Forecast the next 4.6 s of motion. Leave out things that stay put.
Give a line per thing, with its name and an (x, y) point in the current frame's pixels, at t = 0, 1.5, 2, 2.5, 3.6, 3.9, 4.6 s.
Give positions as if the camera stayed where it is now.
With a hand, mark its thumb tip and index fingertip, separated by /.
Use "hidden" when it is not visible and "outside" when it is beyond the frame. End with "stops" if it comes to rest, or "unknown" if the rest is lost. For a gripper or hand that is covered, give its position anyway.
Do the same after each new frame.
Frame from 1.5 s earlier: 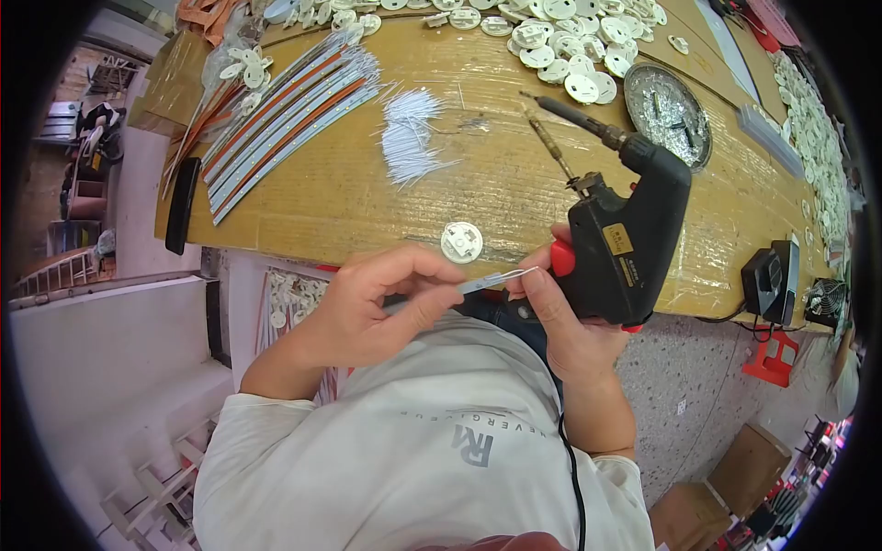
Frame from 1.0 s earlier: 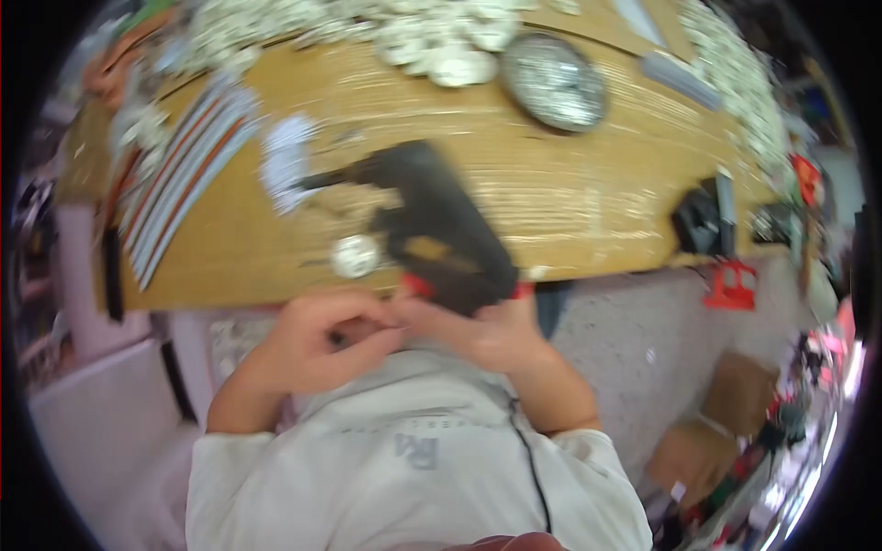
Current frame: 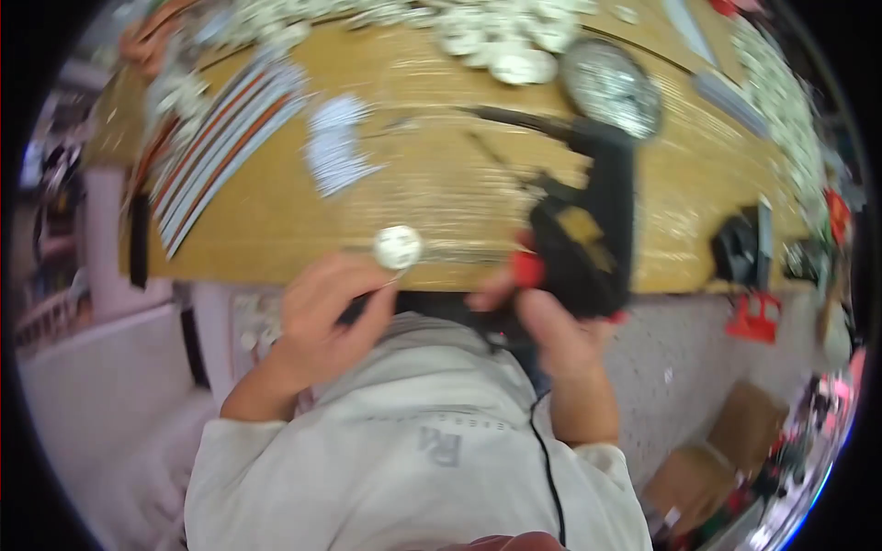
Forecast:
black soldering gun with red trigger: (582, 234) (519, 323) (539, 316) (552, 311) (480, 220) (512, 214) (483, 227)
round white plastic disc: (397, 248) hidden (390, 254) (389, 254) (385, 257) (374, 263) (378, 269)
right hand: (521, 298)/(509, 242) (524, 362)/(517, 335) (529, 363)/(525, 333) (529, 376)/(539, 301) (418, 283)/(427, 251) (453, 273)/(456, 226) (442, 290)/(436, 242)

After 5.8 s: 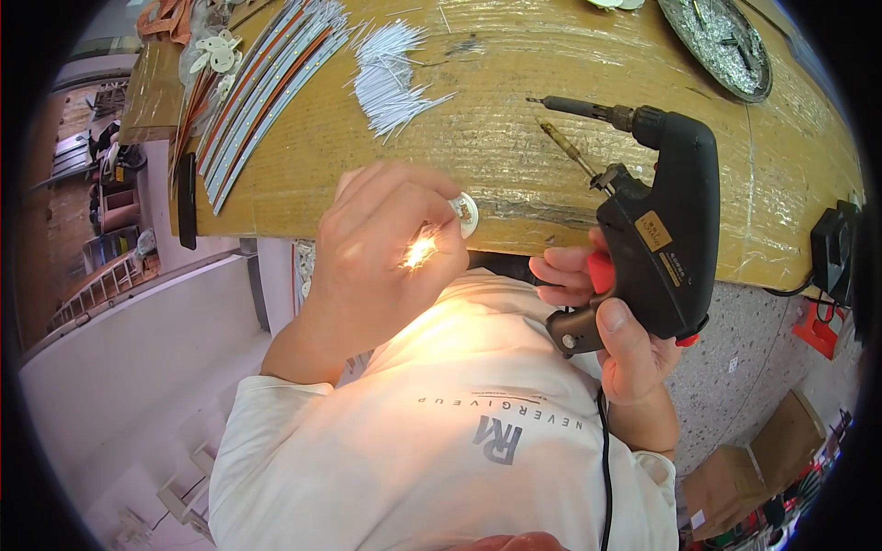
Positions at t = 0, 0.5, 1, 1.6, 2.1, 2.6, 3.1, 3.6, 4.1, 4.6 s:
black soldering gun with red trigger: (661, 241) (620, 273) (614, 276) (613, 276) (629, 277) (638, 269) (735, 231) (563, 181) (538, 201) (547, 197)
round white plastic disc: (462, 215) (462, 215) (462, 215) (462, 215) (462, 216) (462, 215) (323, 210) (380, 265) (444, 237) (447, 232)
thin LED strip with wire leads: (419, 252) (417, 256) (418, 257) (417, 256) (416, 257) (417, 252) (304, 290) (344, 342) hidden hidden
left hand: (439, 224)/(443, 220) (440, 224)/(445, 220) (442, 226)/(447, 222) (442, 226)/(447, 222) (443, 227)/(445, 222) (441, 222)/(445, 221) (301, 217)/(298, 207) (355, 258)/(356, 249) (424, 248)/(425, 240) (427, 250)/(427, 239)
right hand: (613, 306)/(597, 222) (597, 346)/(581, 304) (589, 346)/(582, 290) (591, 345)/(584, 289) (601, 344)/(588, 284) (610, 338)/(594, 285) (700, 308)/(659, 248) (467, 294)/(479, 202) (447, 274)/(468, 207) (456, 263)/(469, 225)

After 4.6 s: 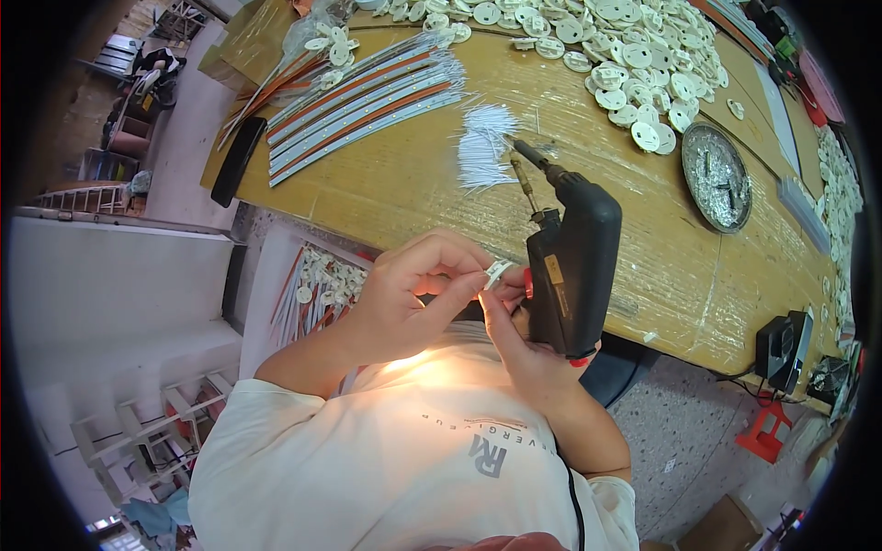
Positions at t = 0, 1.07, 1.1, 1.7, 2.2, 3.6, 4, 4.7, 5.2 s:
black soldering gun with red trigger: (572, 269) (724, 252) (725, 252) (723, 265) (715, 263) stops
round white plastic disc: hidden hidden hidden (520, 42) (529, 154) (511, 237) stops
left hand: (480, 282)/(482, 274) (320, 300)/(316, 293) (321, 306)/(316, 298) (521, 48)/(517, 34) (522, 152)/(537, 132) (510, 261)/(518, 225) (520, 186)/(520, 174) (515, 175)/(512, 169) (519, 174)/(520, 170)
right hand: (491, 300)/(513, 274) (682, 282)/(681, 238) (683, 282)/(682, 238) (695, 290)/(687, 244) (680, 290)/(676, 248) stops

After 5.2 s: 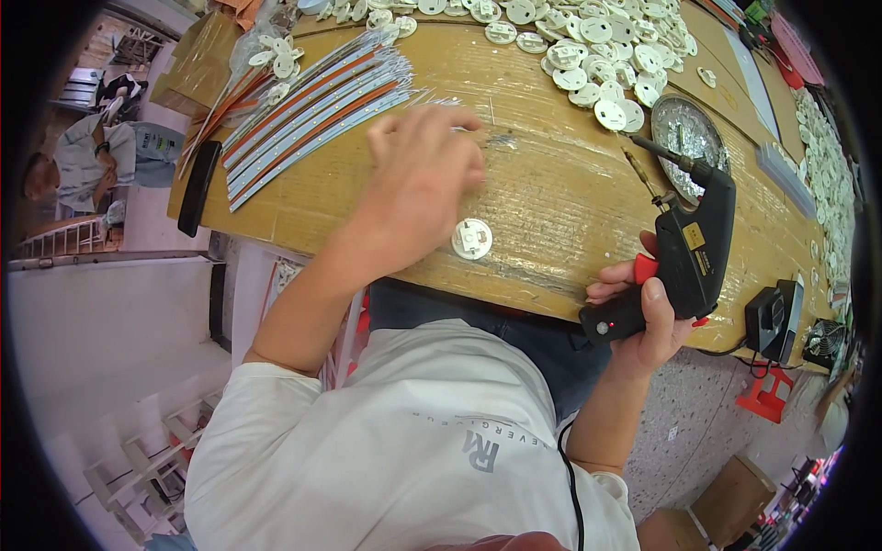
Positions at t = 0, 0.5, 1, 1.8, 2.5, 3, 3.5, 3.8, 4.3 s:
black soldering gun with red trigger: (696, 248) (636, 285) (593, 301) (583, 298) (584, 300) (608, 297) (635, 281) (565, 226) (625, 242)
short white wire: hidden (461, 223) (470, 226) (470, 225) (469, 225) (468, 226) (443, 230) (448, 227) (489, 234)
left hand: (477, 170)/(476, 166) (452, 235)/(454, 228) (458, 237)/(458, 229) (456, 237)/(456, 230) (456, 236)/(456, 228) (456, 236)/(455, 230) (447, 239)/(446, 223) (442, 236)/(438, 226) (482, 238)/(478, 231)
right hand: (656, 281)/(654, 232) (600, 339)/(616, 267) (562, 346)/(572, 323) (557, 346)/(566, 313) (559, 349)/(568, 312) (577, 342)/(580, 327) (573, 335)/(583, 269) (527, 292)/(520, 231) (565, 300)/(546, 231)

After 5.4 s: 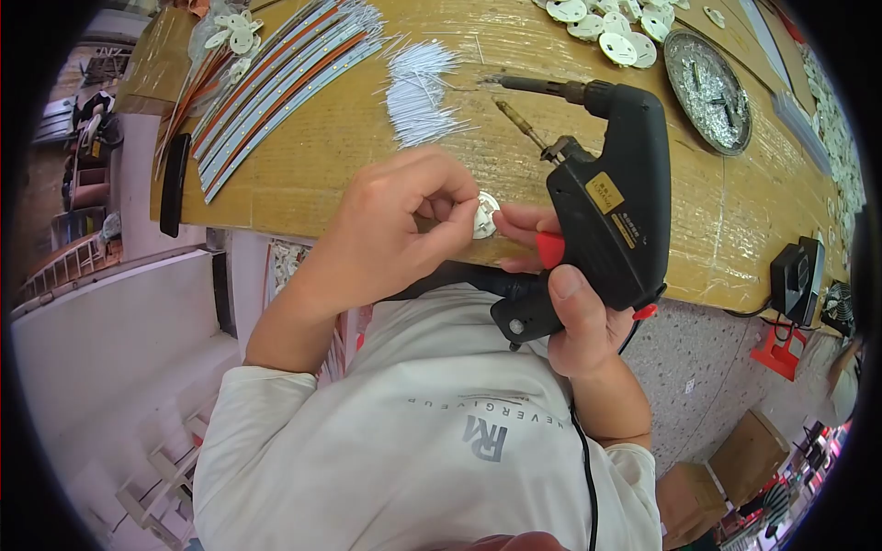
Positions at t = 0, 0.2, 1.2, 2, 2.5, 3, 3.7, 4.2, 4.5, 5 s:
black soldering gun with red trigger: (617, 204) (632, 205) (648, 228) (624, 264) (621, 262) (622, 260) (636, 258) (626, 228) (608, 211) (638, 203)
left hand: (472, 207)/(470, 203) (468, 207)/(470, 202) (474, 205)/(467, 203) (470, 209)/(473, 209) (470, 210)/(473, 208) (468, 210)/(471, 209) (469, 211)/(472, 209) (472, 212)/(482, 199) (467, 205)/(476, 191) (368, 114)/(365, 101)
right hand: (565, 271)/(542, 205) (579, 272)/(553, 210) (589, 301)/(567, 235) (605, 333)/(595, 288) (603, 332)/(594, 281) (606, 331)/(597, 276) (618, 327)/(599, 287) (584, 301)/(547, 237) (567, 282)/(540, 211) (599, 267)/(569, 200)

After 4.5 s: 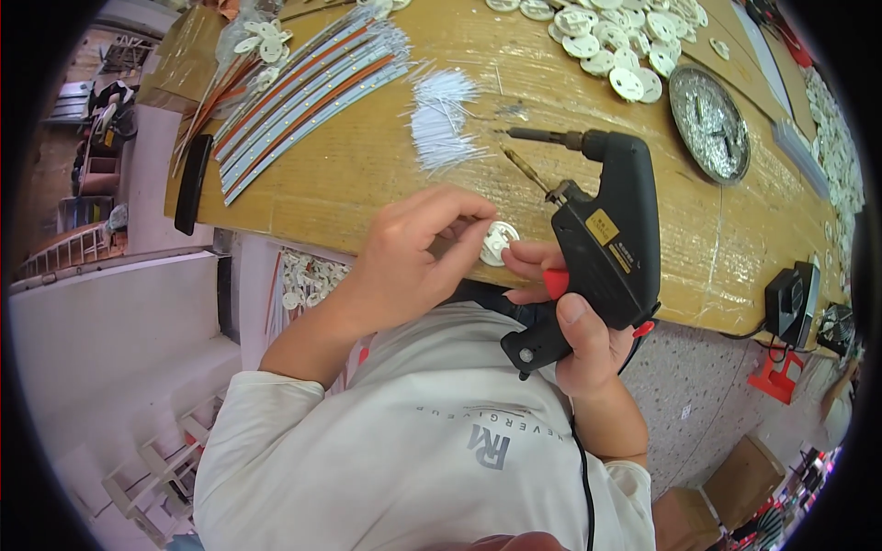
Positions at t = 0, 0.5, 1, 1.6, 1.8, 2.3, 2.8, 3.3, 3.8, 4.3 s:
black soldering gun with red trigger: (612, 237) (639, 231) (601, 197) (609, 180) (601, 190) (566, 205) (682, 254) (676, 257) (672, 260) (607, 249)
thin LED strip with wire leads: hidden hidden hidden hidden (488, 254) (427, 331) (541, 295) (543, 299) (530, 304) (463, 313)
thin LED strip with wire leads: hidden hidden hidden hidden (488, 254) (427, 331) (541, 295) (543, 299) (530, 304) (463, 313)
left hand: (484, 226)/(492, 214) (398, 134)/(396, 122) (311, 74)/(311, 77) (447, 224)/(451, 227) (481, 249)/(479, 253) (481, 250)/(488, 246) (533, 296)/(541, 291) (531, 306)/(537, 303) (530, 318)/(536, 311) (503, 312)/(508, 304)
right hand: (572, 300)/(550, 235) (601, 287)/(577, 226) (570, 247)/(565, 204) (540, 254)/(555, 215) (537, 254)/(560, 221) (534, 265)/(554, 216) (590, 280)/(616, 237) (576, 290)/(607, 238) (576, 299)/(606, 248) (537, 303)/(559, 248)

